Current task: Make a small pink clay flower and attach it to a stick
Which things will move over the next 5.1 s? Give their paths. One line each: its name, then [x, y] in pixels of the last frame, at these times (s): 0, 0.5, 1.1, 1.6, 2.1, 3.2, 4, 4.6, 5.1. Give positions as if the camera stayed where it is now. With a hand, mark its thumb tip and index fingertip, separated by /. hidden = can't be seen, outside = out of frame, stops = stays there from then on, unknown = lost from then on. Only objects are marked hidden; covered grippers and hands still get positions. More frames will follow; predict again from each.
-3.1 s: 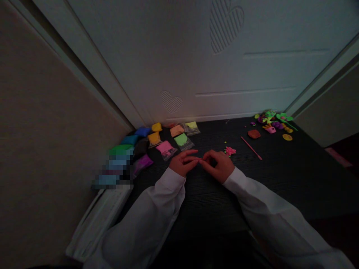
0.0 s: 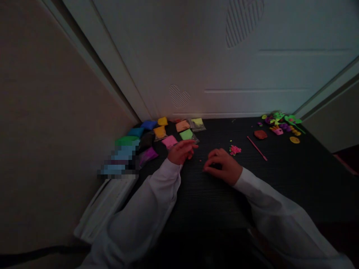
small pink clay disc: [204, 170] [201, 177] stops
small pink clay piece: [196, 146] [199, 153] [202, 156] [205, 158] [206, 156] [206, 157] [207, 154] [204, 153] [203, 156]
left hand: [194, 149]/[197, 143] [198, 156]/[201, 153] [202, 161]/[204, 153] [204, 160]/[204, 150] [202, 155]/[204, 148] [202, 158]/[205, 150] [200, 155]/[203, 146] [201, 155]/[203, 147] [202, 157]/[203, 148]
right hand: [206, 166]/[206, 165] [204, 173]/[203, 174] [211, 157]/[209, 156] [205, 161]/[208, 156] [208, 158]/[209, 154] [207, 157]/[210, 155] [208, 155]/[210, 151] [208, 156]/[210, 150] [205, 159]/[208, 153]

